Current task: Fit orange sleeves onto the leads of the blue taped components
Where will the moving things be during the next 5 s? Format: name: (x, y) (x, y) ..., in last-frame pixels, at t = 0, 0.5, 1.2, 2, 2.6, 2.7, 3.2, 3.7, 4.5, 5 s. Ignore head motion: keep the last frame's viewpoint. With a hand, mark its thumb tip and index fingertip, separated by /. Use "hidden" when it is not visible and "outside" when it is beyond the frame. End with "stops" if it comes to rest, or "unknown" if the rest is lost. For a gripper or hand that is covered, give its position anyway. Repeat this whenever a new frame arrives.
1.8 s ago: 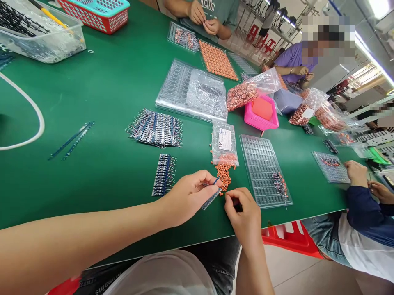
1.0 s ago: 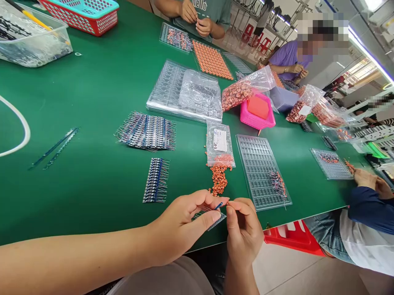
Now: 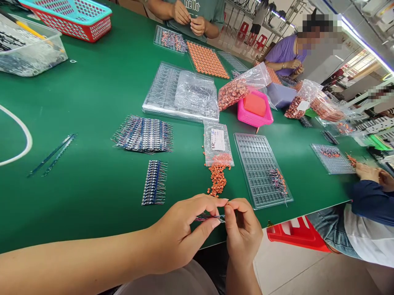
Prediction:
blue taped component strip: (209, 217) (220, 225) (221, 230) (207, 217) (209, 214) stops
left hand: (214, 219)/(219, 220) (210, 226)/(224, 229) (210, 230)/(223, 237) (213, 218)/(216, 222) (217, 214)/(219, 218) (218, 214)/(219, 218) (218, 213)/(221, 218) (220, 200)/(213, 203) (220, 203)/(215, 207) (220, 203)/(214, 207)
right hand: (227, 208)/(226, 210) (227, 208)/(225, 211) (229, 205)/(228, 207) (227, 207)/(226, 202) (225, 207)/(225, 203) (226, 208)/(224, 202) (225, 205)/(222, 203) (225, 208)/(223, 208) stops

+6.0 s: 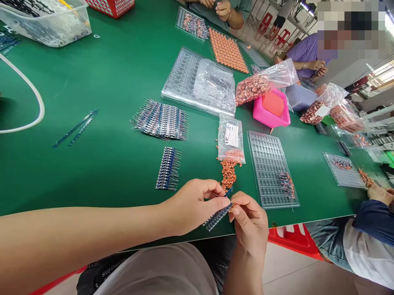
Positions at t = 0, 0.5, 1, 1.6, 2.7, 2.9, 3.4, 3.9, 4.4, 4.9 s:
blue taped component strip: (218, 214) (216, 220) (216, 218) (217, 218) (226, 226) (221, 209) (214, 196) (214, 195) (218, 195) (220, 205)
small orange sleeve: (232, 206) (231, 210) (230, 210) (230, 210) (238, 220) (279, 193) hidden hidden hidden hidden
small orange sleeve: hidden hidden hidden hidden hidden hidden hidden (229, 188) (236, 197) (236, 201)
left hand: (232, 200)/(225, 207) (232, 206)/(223, 212) (229, 207)/(221, 214) (230, 207)/(222, 214) (233, 222)/(226, 230) (233, 204)/(225, 210) (230, 184)/(220, 188) (227, 184)/(219, 188) (232, 201)/(229, 202) (234, 209)/(230, 211)
right hand: (234, 207)/(231, 205) (233, 211)/(231, 207) (230, 212)/(229, 209) (230, 211)/(229, 209) (240, 225)/(235, 222) (281, 198)/(276, 194) (253, 198)/(250, 193) (233, 191)/(228, 189) (238, 200)/(236, 203) (236, 205)/(236, 203)

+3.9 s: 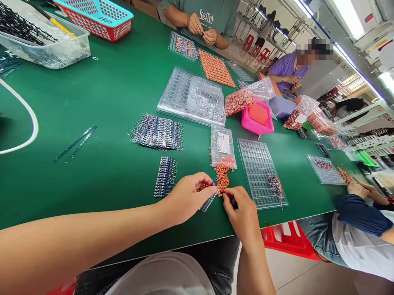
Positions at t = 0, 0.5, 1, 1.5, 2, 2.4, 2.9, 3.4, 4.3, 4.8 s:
blue taped component strip: (209, 198) (213, 198) (215, 206) (218, 207) (216, 208) (217, 208) (220, 207) (219, 209) (219, 203) (220, 210)
small orange sleeve: (223, 192) (230, 200) (229, 203) (230, 205) (229, 204) (230, 206) (230, 204) (229, 204) stops
left hand: (220, 187)/(213, 192) (225, 202)/(223, 203) (227, 209)/(224, 211) (229, 209)/(223, 213) (228, 210)/(225, 213) (228, 211)/(223, 213) (230, 209)/(222, 209) (229, 203)/(219, 205) (227, 203)/(223, 207) (228, 205)/(223, 208)
right hand: (226, 195)/(222, 193) (232, 202)/(229, 205) (230, 207)/(230, 204) (231, 208)/(231, 207) (230, 207)/(229, 208) (232, 208)/(231, 211) (230, 209)/(232, 205) (230, 209)/(230, 205) (227, 209)/(228, 205) (229, 210)/(229, 208)

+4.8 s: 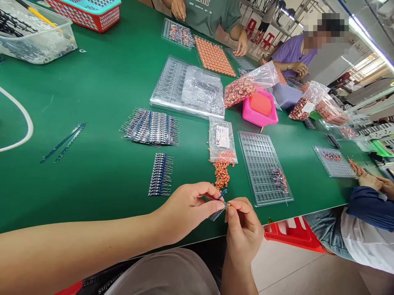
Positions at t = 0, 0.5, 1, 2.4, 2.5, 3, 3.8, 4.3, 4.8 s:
blue taped component strip: (217, 209) (217, 210) (216, 211) (212, 220) (212, 221) (212, 219) (217, 203) (217, 204) (210, 189)
small orange sleeve: (228, 205) (229, 206) (228, 205) (224, 214) (224, 214) (223, 214) (226, 208) (251, 199) (277, 179)
left hand: (226, 204)/(221, 206) (226, 204)/(221, 206) (226, 204)/(221, 206) (222, 212)/(217, 217) (223, 211)/(216, 218) (221, 211)/(215, 218) (222, 206)/(223, 210) (224, 204)/(218, 210) (219, 184)/(214, 188)
right hand: (229, 208)/(228, 206) (229, 208)/(229, 206) (229, 207)/(228, 205) (223, 216)/(222, 214) (222, 216)/(222, 214) (222, 215)/(222, 213) (229, 209)/(227, 205) (253, 204)/(250, 202) (278, 184)/(277, 179)

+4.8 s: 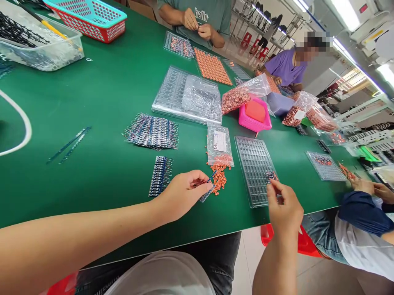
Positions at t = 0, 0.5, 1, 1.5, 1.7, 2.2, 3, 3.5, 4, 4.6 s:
blue taped component strip: (207, 190) (207, 189) (208, 189) (211, 205) stops
small orange sleeve: hidden (222, 188) (222, 192) (228, 203) (227, 204) (227, 203) (225, 203) (225, 204) (225, 204) (223, 207)
left hand: (216, 185)/(211, 189) (216, 185)/(211, 189) (217, 190)/(213, 193) (220, 207)/(222, 210) (220, 207)/(223, 209) (221, 208)/(221, 210) (222, 207)/(222, 206) (222, 207)/(221, 207) (222, 207)/(224, 208) (218, 206)/(220, 210)
right hand: (271, 186)/(270, 181) (226, 191)/(222, 189) (224, 194)/(222, 197) (228, 203)/(227, 205) (228, 204)/(227, 204) (227, 204)/(226, 205) (225, 207)/(225, 202) (227, 207)/(226, 204) (226, 208)/(227, 203) (224, 209)/(223, 205)

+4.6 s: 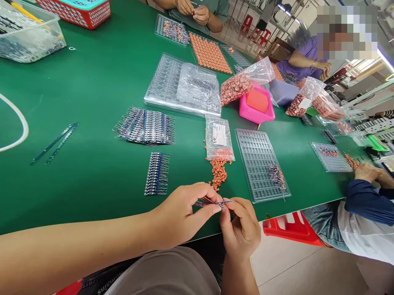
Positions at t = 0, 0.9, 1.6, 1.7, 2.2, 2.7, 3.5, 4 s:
blue taped component strip: (212, 203) (216, 202) (217, 204) (217, 204) (215, 208) (214, 209) (213, 211) (213, 214)
right hand: (225, 207)/(223, 202) (229, 207)/(229, 206) (227, 208)/(227, 206) (226, 208)/(227, 206) (225, 208)/(226, 206) (225, 208)/(227, 207) (226, 208)/(226, 207) (226, 212)/(225, 210)

